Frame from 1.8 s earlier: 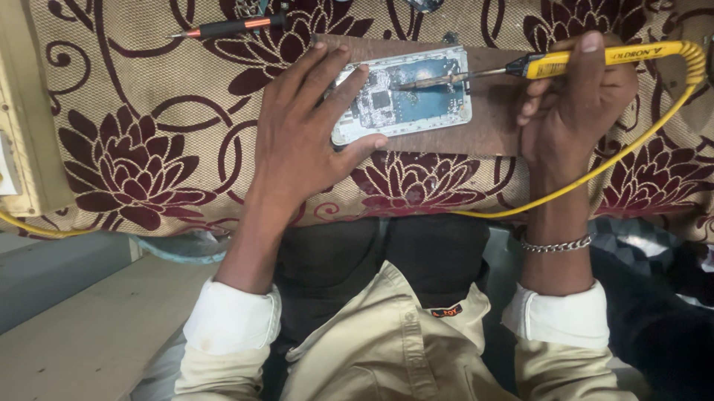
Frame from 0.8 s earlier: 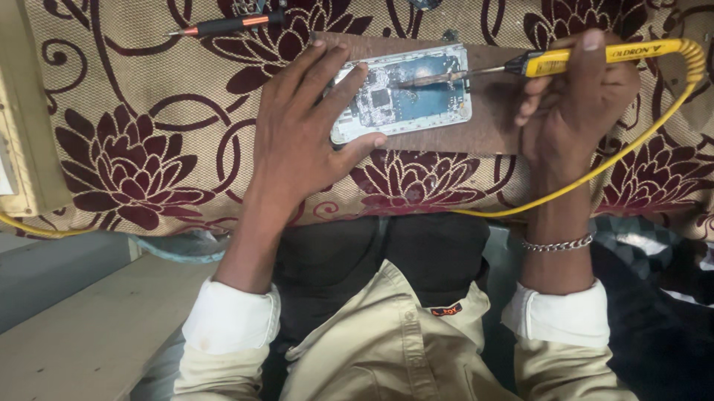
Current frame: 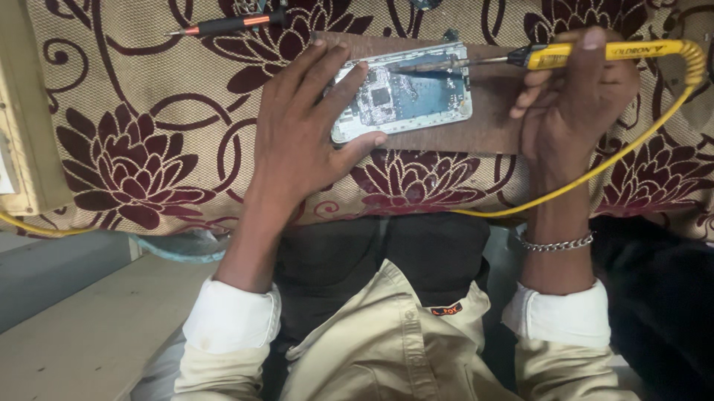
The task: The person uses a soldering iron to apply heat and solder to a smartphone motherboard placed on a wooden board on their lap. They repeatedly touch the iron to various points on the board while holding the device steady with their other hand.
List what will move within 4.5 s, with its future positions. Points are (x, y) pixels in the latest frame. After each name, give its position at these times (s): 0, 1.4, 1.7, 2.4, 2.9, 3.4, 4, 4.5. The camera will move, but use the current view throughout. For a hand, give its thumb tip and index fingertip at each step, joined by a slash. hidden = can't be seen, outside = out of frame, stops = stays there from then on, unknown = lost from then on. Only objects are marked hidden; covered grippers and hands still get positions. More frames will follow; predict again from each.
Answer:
yellow soldering iron: (549, 56) (554, 49) (550, 49) (552, 47) (550, 46) (559, 42) (562, 51) (560, 37)
left hand: (380, 139)/(358, 73) (384, 139)/(363, 65) (382, 136)/(365, 64) (381, 135)/(365, 66) (381, 135)/(361, 63) (382, 136)/(364, 62) stops
right hand: (598, 34)/(550, 56) (603, 17)/(560, 41) (598, 19)/(554, 47) (606, 17)/(560, 39) (605, 15)/(558, 37) (613, 11)/(568, 29) (616, 14)/(567, 29) (616, 9)/(569, 23)

